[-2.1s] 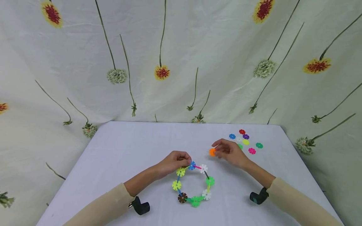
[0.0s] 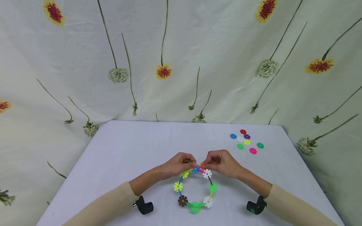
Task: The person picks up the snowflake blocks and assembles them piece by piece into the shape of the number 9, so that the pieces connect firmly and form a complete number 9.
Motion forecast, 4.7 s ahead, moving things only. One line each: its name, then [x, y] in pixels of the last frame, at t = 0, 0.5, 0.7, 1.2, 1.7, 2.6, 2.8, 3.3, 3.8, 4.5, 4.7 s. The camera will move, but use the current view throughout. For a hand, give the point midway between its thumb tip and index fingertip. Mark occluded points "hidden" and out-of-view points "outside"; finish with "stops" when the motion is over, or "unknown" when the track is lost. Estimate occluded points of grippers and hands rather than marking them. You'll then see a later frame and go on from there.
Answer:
light green snowflake block: [240, 147] [240, 147] [240, 147] [240, 147] [240, 146] [239, 146] [239, 146] [236, 147] [227, 150] [213, 157] [210, 159]
right hand: [197, 167] [204, 159] [212, 155] [230, 147] [235, 146] [232, 145] [232, 145] [229, 144] [221, 147] [206, 154] [204, 155]

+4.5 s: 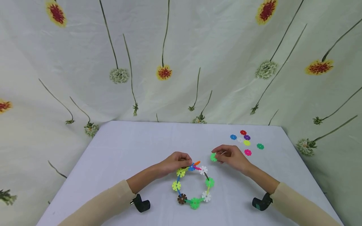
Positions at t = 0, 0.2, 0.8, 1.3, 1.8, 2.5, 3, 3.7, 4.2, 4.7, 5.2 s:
light green snowflake block: [214, 157] [210, 159] [206, 162] [204, 162] [203, 162] [201, 162] [201, 162] [197, 159] stops
pink snowflake block: [248, 153] [248, 153] [248, 153] [248, 153] [248, 153] [248, 153] [248, 153] [248, 151] [247, 150] [238, 151] [223, 154]
right hand: [207, 154] [204, 155] [199, 158] [197, 159] [197, 159] [196, 158] [204, 156] [241, 151] [240, 149] [232, 148] [216, 152]

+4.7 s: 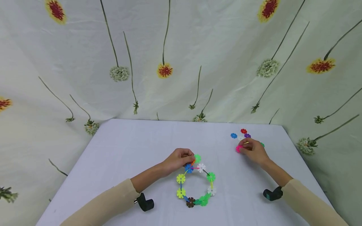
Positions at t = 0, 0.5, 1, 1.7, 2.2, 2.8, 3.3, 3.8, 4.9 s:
pink snowflake block: [239, 149] [224, 153] [212, 155] [203, 155] stops
right hand: [232, 147] [216, 151] [205, 152] [195, 153] [195, 154] [194, 156] [195, 155] [210, 146] [234, 137]

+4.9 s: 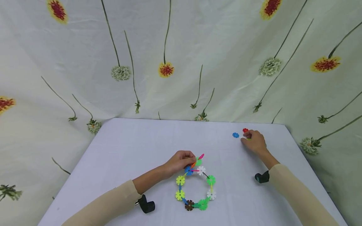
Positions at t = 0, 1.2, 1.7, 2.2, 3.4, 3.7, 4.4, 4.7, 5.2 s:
white snowflake block: hidden [233, 140] [220, 145] [212, 149] [204, 154] stops
left hand: [189, 161] [188, 161] [188, 161] [188, 162] [189, 161] [190, 162] [192, 159] [196, 155] [194, 156]
right hand: [236, 137] [226, 137] [214, 142] [206, 146] [198, 150] [198, 152] [200, 153] [200, 153] [205, 150]

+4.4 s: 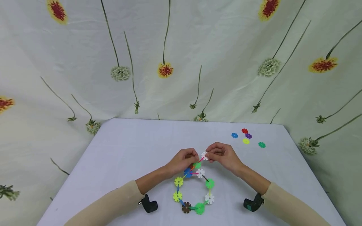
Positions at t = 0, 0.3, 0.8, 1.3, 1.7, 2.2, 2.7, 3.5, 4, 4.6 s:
blue snowflake block: [235, 135] [235, 135] [235, 135] [235, 135] [234, 134] [234, 134] [231, 135] [215, 145] [206, 151] [202, 152]
right hand: [199, 153] [200, 153] [204, 150] [224, 136] [228, 134] [227, 133] [224, 134] [208, 143] [200, 148] [197, 150]

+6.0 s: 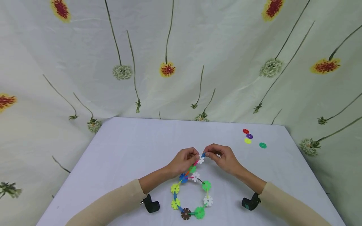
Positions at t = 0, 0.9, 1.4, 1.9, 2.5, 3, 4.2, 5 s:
yellow snowflake block: [248, 141] [248, 141] [248, 141] [248, 141] [248, 141] [248, 141] [239, 139] [217, 145]
right hand: [198, 152] [198, 156] [199, 151] [210, 147] [229, 142] [242, 140] [233, 137] [211, 142]

